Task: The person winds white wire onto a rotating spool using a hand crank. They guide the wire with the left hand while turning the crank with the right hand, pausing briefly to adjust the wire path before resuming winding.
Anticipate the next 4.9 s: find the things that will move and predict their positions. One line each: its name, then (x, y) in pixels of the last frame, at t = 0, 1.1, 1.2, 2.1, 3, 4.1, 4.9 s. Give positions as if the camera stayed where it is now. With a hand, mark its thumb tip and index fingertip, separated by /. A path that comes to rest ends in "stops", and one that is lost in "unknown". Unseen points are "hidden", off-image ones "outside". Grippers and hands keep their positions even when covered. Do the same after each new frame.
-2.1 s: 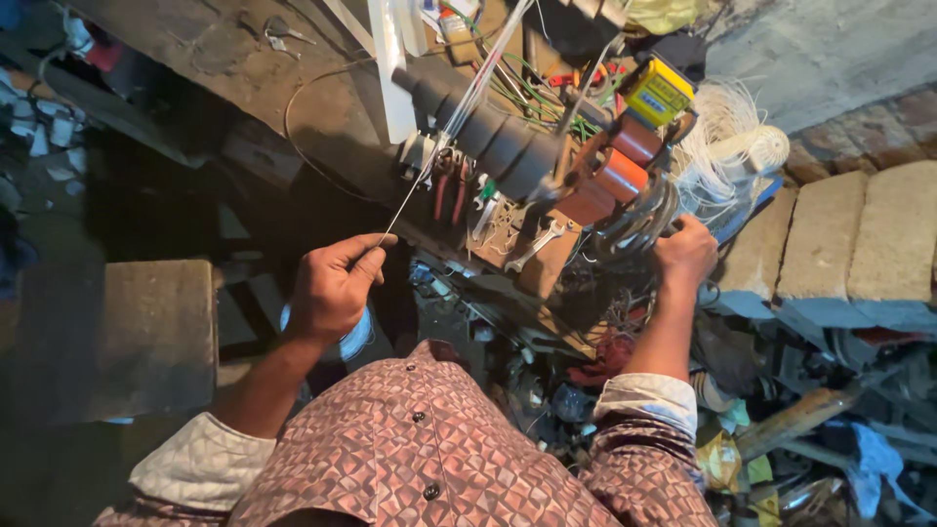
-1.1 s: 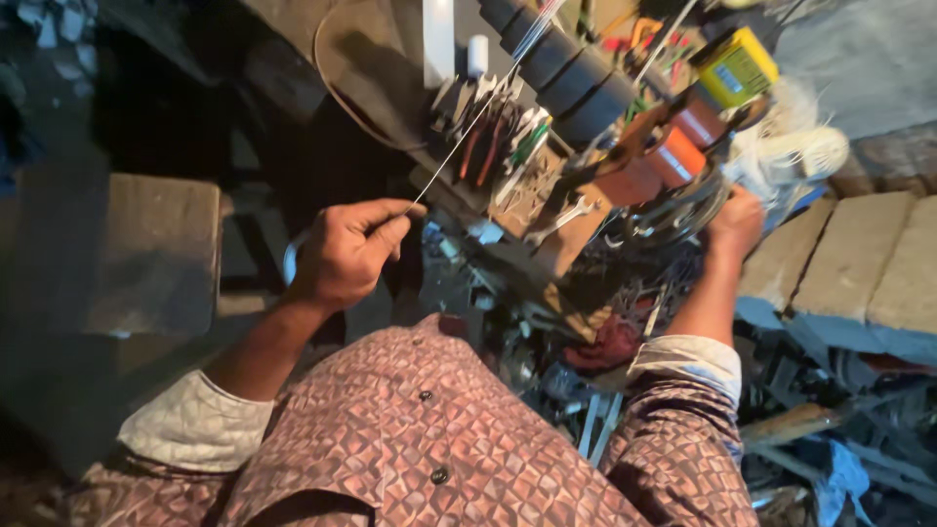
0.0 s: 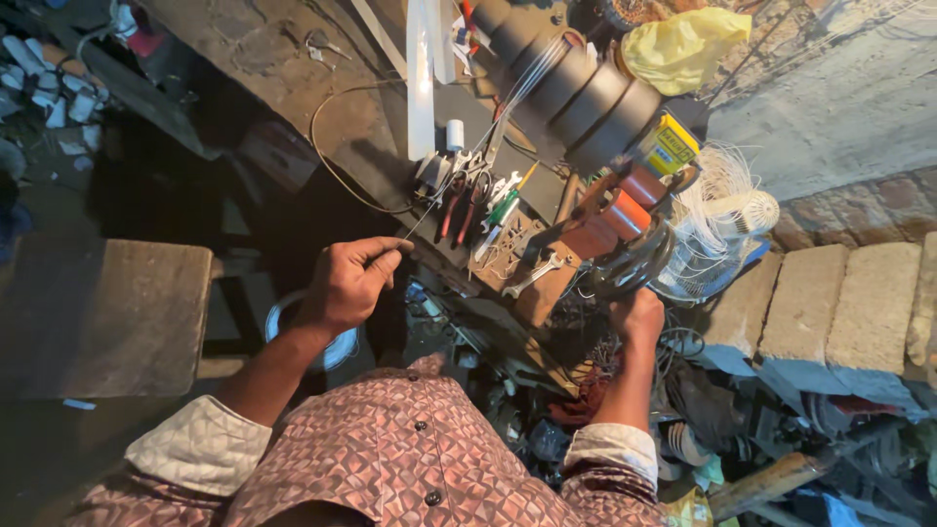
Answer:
stepped winding spool: (565, 91) (547, 108) (541, 110) (558, 84) (552, 99) (562, 91) (568, 84)
right hand: (613, 297)/(623, 293) (642, 235)/(653, 241) (636, 239)/(642, 245) (652, 282)/(655, 269) (638, 248)/(633, 261) (648, 242)/(661, 237) (633, 296)/(637, 288)

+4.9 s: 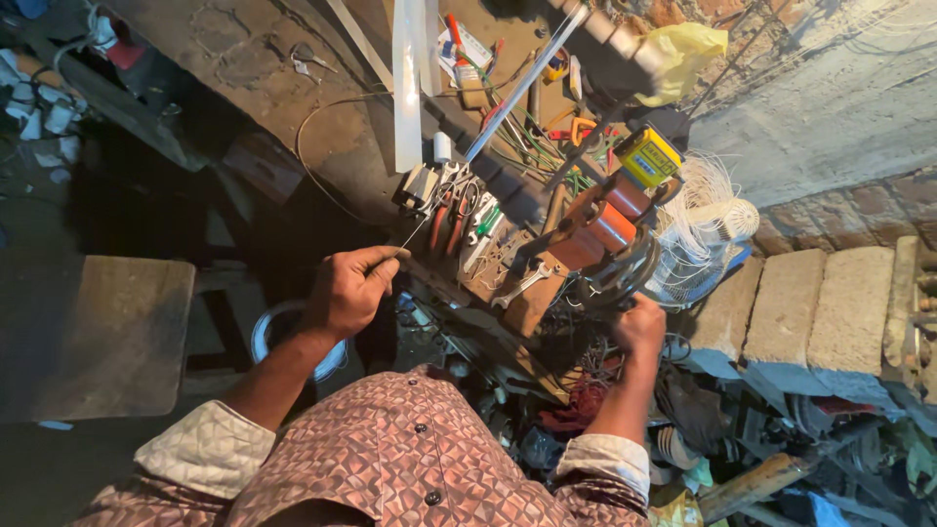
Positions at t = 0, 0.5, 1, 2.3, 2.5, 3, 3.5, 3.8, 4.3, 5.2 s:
white winding wire: (449, 190) (447, 183) (447, 186) (450, 187) (452, 184) (449, 183) (446, 187) (456, 166) (447, 174) (444, 171)
stepped winding spool: (553, 100) (547, 97) (541, 104) (558, 104) (556, 107) (536, 113) (535, 120) (540, 108) (541, 100) (551, 91)
left hand: (395, 263)/(406, 254) (393, 261)/(403, 254) (393, 260)/(402, 253) (393, 260)/(404, 252) (394, 261)/(406, 254) (395, 258)/(406, 250) (397, 255)/(408, 246) (411, 232)/(419, 226) (400, 245)/(409, 237) (394, 240)/(403, 232)
right hand: (617, 303)/(620, 296) (638, 251)/(649, 249) (600, 272)/(608, 265) (619, 259)/(622, 259) (592, 297)/(603, 290) (645, 290)/(647, 271) (629, 248)/(635, 249) (599, 279)/(610, 273) (623, 300)/(626, 291) (606, 261)/(609, 260)

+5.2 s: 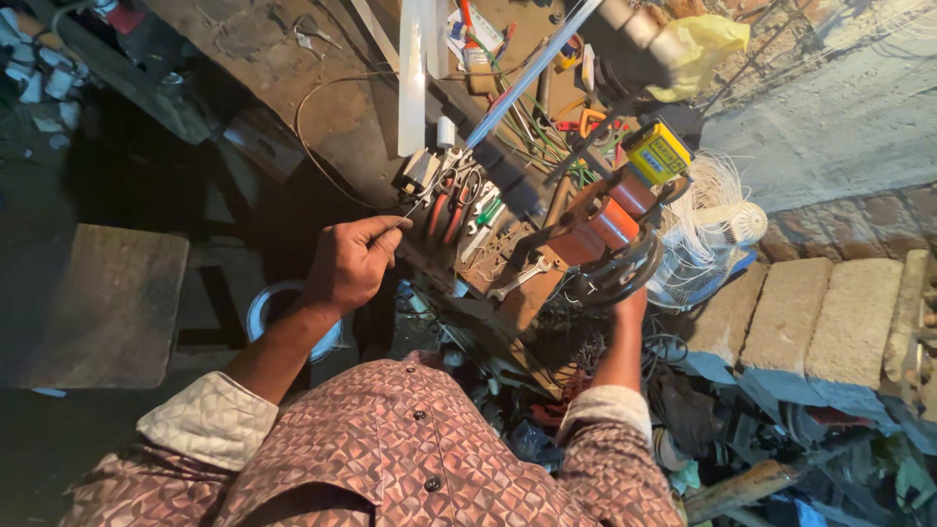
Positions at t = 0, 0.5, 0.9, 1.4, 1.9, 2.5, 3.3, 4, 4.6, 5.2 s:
stepped winding spool: (562, 85) (550, 114) (557, 98) (559, 109) (555, 102) (570, 94) (537, 121) (557, 106) (539, 119) (560, 86)
right hand: (608, 259)/(611, 258) (631, 305)/(632, 291) (646, 256)/(651, 255) (596, 286)/(602, 281) (642, 285)/(649, 271) (608, 261)/(616, 256) (643, 270)/(652, 264) (590, 292)/(604, 289) (640, 264)/(656, 261) (613, 262)/(610, 267)

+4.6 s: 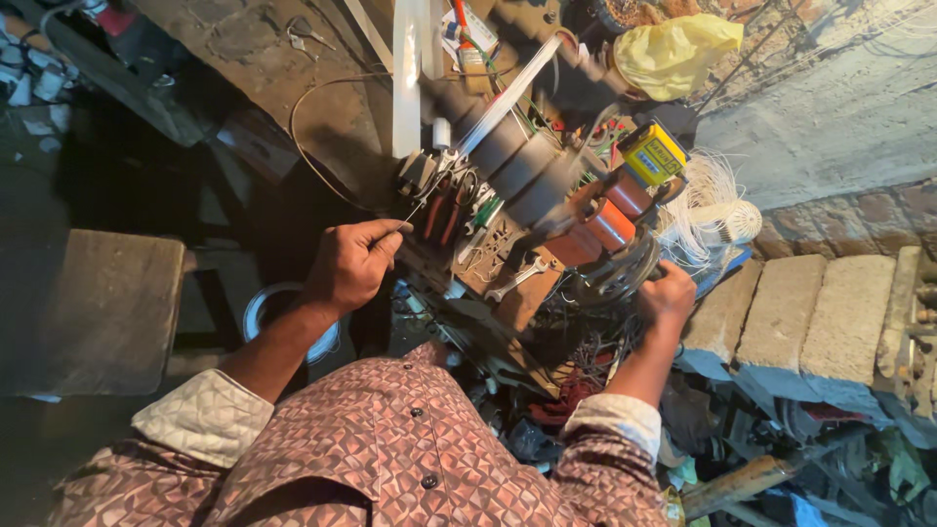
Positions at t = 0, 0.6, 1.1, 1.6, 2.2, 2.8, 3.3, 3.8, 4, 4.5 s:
stepped winding spool: (536, 117) (557, 84) (538, 106) (548, 90) (556, 96) (535, 109) (540, 108) (551, 108) (526, 136) (524, 129)
right hand: (637, 261)/(653, 259) (610, 260)/(607, 265) (624, 294)/(627, 284) (629, 246)/(634, 248) (606, 306)/(607, 295) (631, 252)/(642, 250) (588, 286)/(599, 283) (631, 290)/(637, 280) (634, 266)/(649, 265) (616, 254)/(614, 259)

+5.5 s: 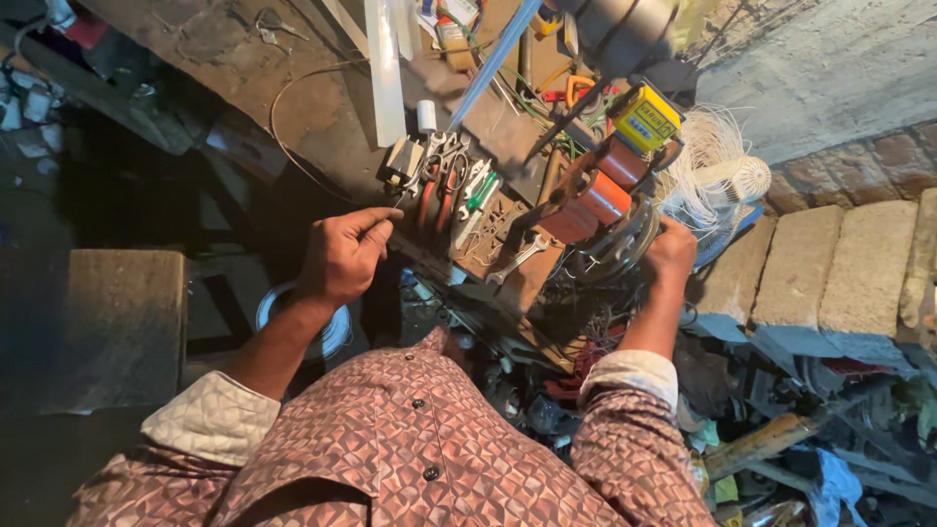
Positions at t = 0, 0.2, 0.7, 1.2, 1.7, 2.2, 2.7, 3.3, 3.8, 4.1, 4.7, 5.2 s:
stepped winding spool: (539, 73) (533, 68) (523, 88) (515, 91) (538, 66) (530, 82) (524, 83) (518, 87) (534, 67) (508, 92) (528, 64) (503, 93)
right hand: (635, 219)/(649, 215) (629, 217)/(633, 216) (595, 277)/(601, 268) (634, 232)/(650, 229) (613, 226)/(615, 229) (625, 274)/(624, 259) (629, 215)/(638, 215) (593, 274)/(599, 268) (641, 255)/(643, 240) (631, 225)/(646, 223) (630, 207)/(640, 207) (611, 220)/(615, 227)

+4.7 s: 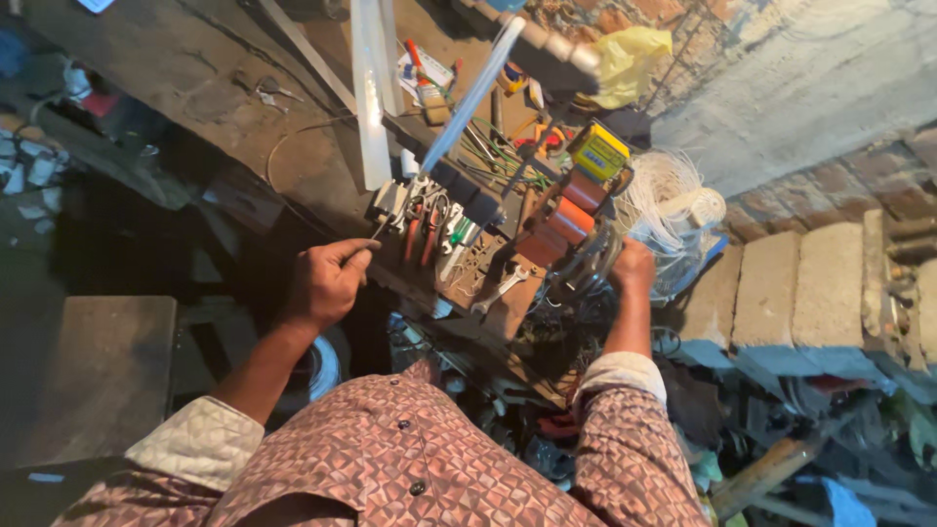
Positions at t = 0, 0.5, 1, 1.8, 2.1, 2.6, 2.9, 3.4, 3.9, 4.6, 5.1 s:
white winding wire: (417, 180) (411, 177) (418, 177) (417, 169) (412, 178) (417, 175) (426, 192) (434, 191) (432, 190) (427, 212) (430, 210)
stepped winding spool: (498, 117) (477, 142) (483, 116) (489, 117) (473, 133) (481, 109) (491, 104) (477, 117) (477, 120) (495, 109) (521, 102)
left hand: (368, 252)/(375, 244) (363, 252)/(368, 245) (367, 252)/(372, 244) (369, 252)/(376, 244) (363, 253)/(369, 245) (375, 261)/(380, 252) (388, 282)/(395, 272) (399, 275)/(405, 269) (384, 277)/(390, 268) (371, 299)/(378, 292) (377, 296)/(384, 285)
right hand: (602, 238)/(612, 239) (586, 253)/(591, 259) (572, 300)/(579, 299) (613, 280)/(617, 264) (610, 259)/(618, 254) (601, 246)/(617, 248) (598, 243)/(615, 245) (597, 246)/(603, 244) (592, 244)/(595, 251) (566, 282)/(579, 282) (604, 291)/(601, 280)

